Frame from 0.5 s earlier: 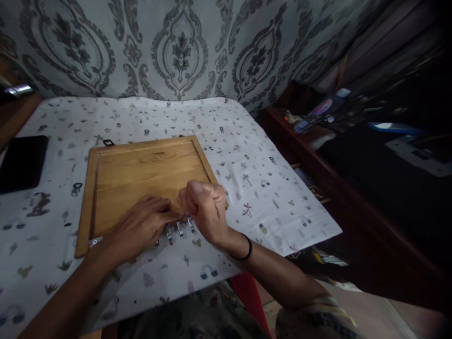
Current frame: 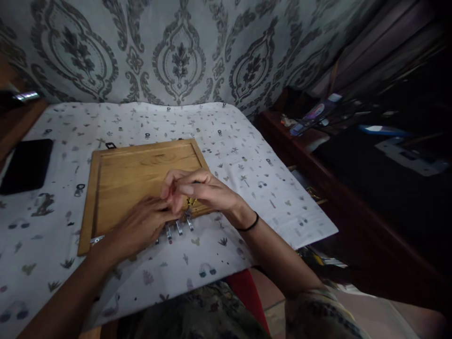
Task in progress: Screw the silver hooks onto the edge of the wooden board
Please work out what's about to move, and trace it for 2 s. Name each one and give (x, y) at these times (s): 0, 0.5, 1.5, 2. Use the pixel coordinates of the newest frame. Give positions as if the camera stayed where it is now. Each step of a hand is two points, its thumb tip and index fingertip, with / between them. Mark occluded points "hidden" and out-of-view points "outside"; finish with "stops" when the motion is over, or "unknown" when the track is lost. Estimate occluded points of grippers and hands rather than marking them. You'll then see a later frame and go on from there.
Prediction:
right hand: (177, 188)/(176, 208) (185, 177)/(196, 209) (186, 174)/(195, 206) (206, 165)/(218, 202)

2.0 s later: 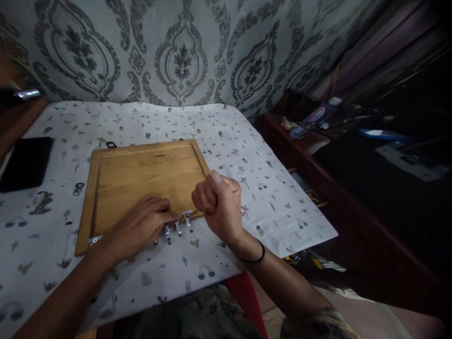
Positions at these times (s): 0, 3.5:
right hand: (208, 165)/(219, 204) (173, 197)/(204, 216)

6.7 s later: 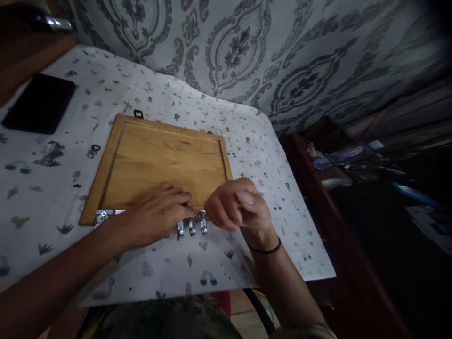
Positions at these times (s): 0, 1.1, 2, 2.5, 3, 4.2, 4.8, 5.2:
yellow and black screwdriver: hidden hidden hidden (221, 213) hidden (233, 211) (238, 206) (242, 202)
right hand: (236, 188)/(237, 223) (241, 175)/(242, 216) (255, 178)/(248, 222) (242, 207)/(225, 231) (233, 186)/(246, 226) (267, 169)/(257, 216) (252, 175)/(242, 220) (239, 205)/(224, 232)

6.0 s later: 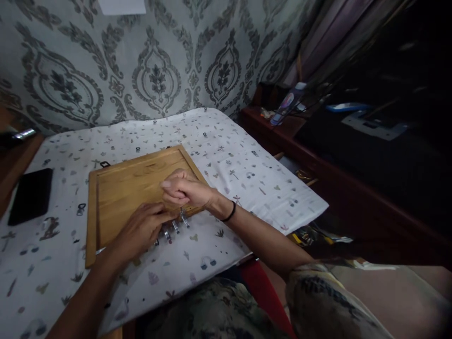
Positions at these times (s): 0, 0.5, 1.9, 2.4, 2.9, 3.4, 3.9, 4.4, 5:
yellow and black screwdriver: (178, 189) (180, 190) (180, 199) (177, 188) (175, 196) (177, 186) (176, 190) (175, 193) (173, 197)
right hand: (153, 183)/(183, 193) (168, 163)/(169, 189) (167, 190)/(159, 203) (151, 170)/(179, 190) (157, 177)/(159, 199) (152, 172)/(182, 190) (172, 168)/(182, 200) (161, 162)/(167, 196) (156, 170)/(162, 199)

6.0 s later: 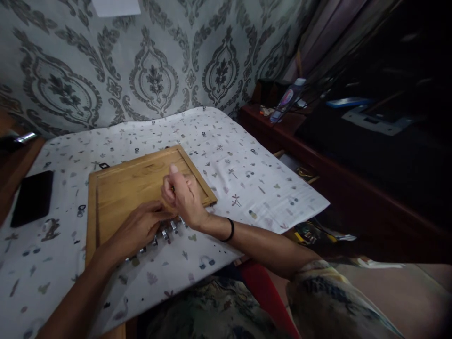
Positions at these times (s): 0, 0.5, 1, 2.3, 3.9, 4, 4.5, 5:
right hand: (167, 158)/(174, 199) (157, 201)/(166, 213) (147, 177)/(176, 197) (153, 174)/(174, 200) (148, 182)/(179, 191) (148, 180)/(179, 190) (153, 177)/(176, 203) (155, 180)/(174, 206)

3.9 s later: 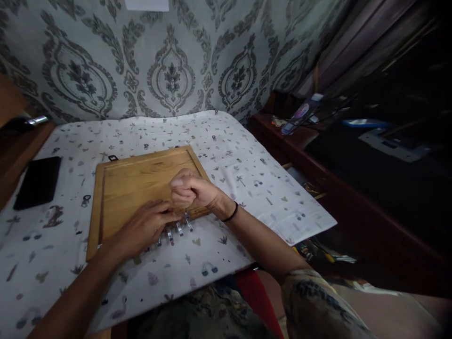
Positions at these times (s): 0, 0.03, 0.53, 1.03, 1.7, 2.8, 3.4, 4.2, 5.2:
yellow and black screwdriver: hidden hidden hidden hidden (188, 202) (200, 198) (201, 197) (196, 198) (204, 200)
right hand: (164, 181)/(192, 193) (165, 179)/(192, 193) (172, 177)/(189, 206) (175, 180)/(186, 208) unknown

